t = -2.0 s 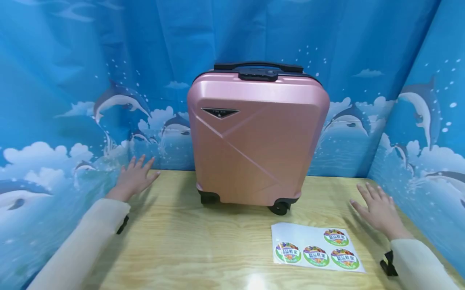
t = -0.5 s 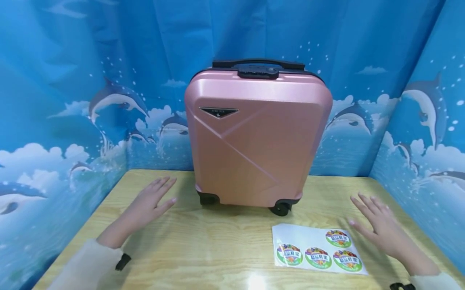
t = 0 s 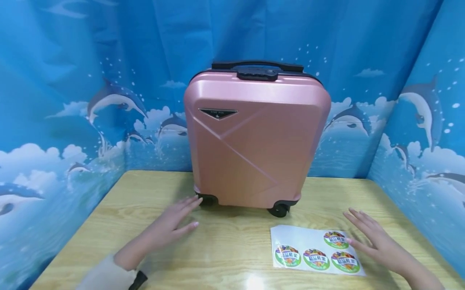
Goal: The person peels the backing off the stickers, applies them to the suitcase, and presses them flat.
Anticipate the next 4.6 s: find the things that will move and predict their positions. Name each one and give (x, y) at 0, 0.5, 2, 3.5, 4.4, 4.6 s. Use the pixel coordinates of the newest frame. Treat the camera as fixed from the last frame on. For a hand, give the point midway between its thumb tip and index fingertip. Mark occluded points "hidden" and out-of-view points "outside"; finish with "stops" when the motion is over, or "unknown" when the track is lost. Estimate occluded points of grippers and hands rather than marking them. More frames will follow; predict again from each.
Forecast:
white sticker backing sheet: (315, 250) (315, 250) (312, 249) (265, 252) (241, 250) (236, 251)
round colorful fruit sticker: (336, 240) (336, 240) (332, 239) (290, 241) (267, 241) (262, 240)
left hand: (199, 211) (239, 226) (286, 242) (237, 244) (209, 239) (205, 240)
right hand: (346, 225) (337, 233) (330, 245) (289, 244) (266, 244) (261, 244)

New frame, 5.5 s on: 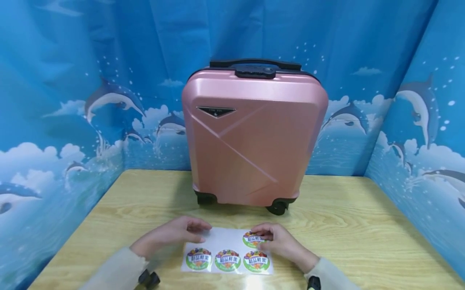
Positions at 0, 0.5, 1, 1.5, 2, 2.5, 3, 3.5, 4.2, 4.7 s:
left hand: (207, 235) (226, 234) (242, 238) (254, 241) (258, 243) (256, 243) (257, 244) (257, 237) stops
right hand: (253, 240) (259, 236) (265, 233) (265, 236) (265, 236) (266, 233) (264, 233) (262, 231) (259, 230) (258, 233)

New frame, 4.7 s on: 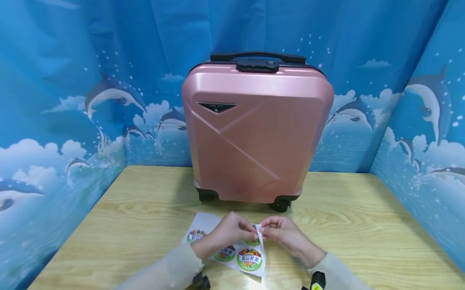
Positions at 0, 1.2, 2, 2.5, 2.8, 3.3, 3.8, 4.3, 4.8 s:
round colorful fruit sticker: (251, 235) (251, 234) (251, 234) (248, 232) (245, 232) (244, 232) (241, 230) (239, 226) (243, 222)
left hand: (257, 237) (258, 241) (252, 239) (249, 233) (246, 229) (237, 227) (231, 226) (228, 223) (232, 219)
right hand: (259, 231) (259, 231) (261, 230) (263, 228) (265, 229) (266, 230) (271, 231) (271, 231) (263, 222)

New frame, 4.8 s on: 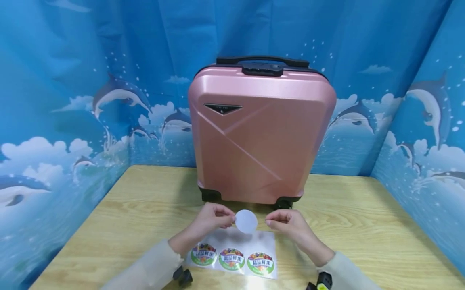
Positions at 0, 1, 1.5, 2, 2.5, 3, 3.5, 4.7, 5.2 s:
round colorful fruit sticker: (246, 222) (248, 214) (245, 215) (247, 210) (248, 210) (250, 209) (261, 185) (282, 142) (292, 130)
left hand: (235, 218) (249, 220) (251, 221) (241, 211) (235, 205) (237, 206) (247, 184) (266, 142) (274, 130)
right hand: (265, 222) (252, 215) (253, 215) (257, 215) (259, 214) (263, 212) (273, 188) (299, 140) (310, 129)

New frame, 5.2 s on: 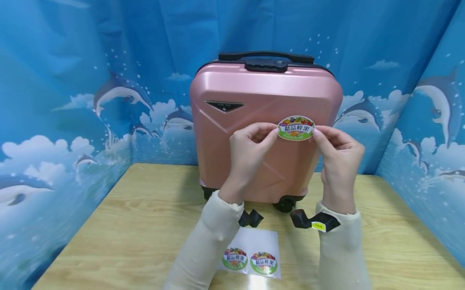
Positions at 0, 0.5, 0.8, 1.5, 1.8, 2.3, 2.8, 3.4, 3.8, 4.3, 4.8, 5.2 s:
round colorful fruit sticker: (296, 128) (299, 120) (297, 120) stops
left hand: (278, 128) (283, 121) (282, 121) (281, 119) (280, 118) (278, 118) (277, 119) (277, 119) (276, 120) (276, 121) (277, 114) (288, 115)
right hand: (315, 127) (318, 122) (315, 121) stops

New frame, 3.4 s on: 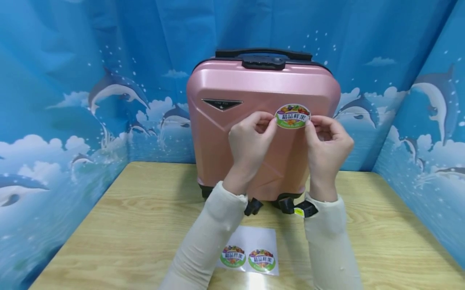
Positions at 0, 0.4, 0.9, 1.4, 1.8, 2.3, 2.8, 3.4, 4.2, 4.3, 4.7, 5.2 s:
left hand: (274, 118) (274, 119) (274, 119) (274, 113) (286, 113) (302, 113) (308, 117) (303, 130) (279, 182) (277, 190) (265, 221) (256, 245)
right hand: (310, 117) (310, 117) (310, 117) (310, 116) (311, 116) (312, 116) (313, 125) (287, 171) (269, 221) (270, 224) (273, 232) (271, 239)

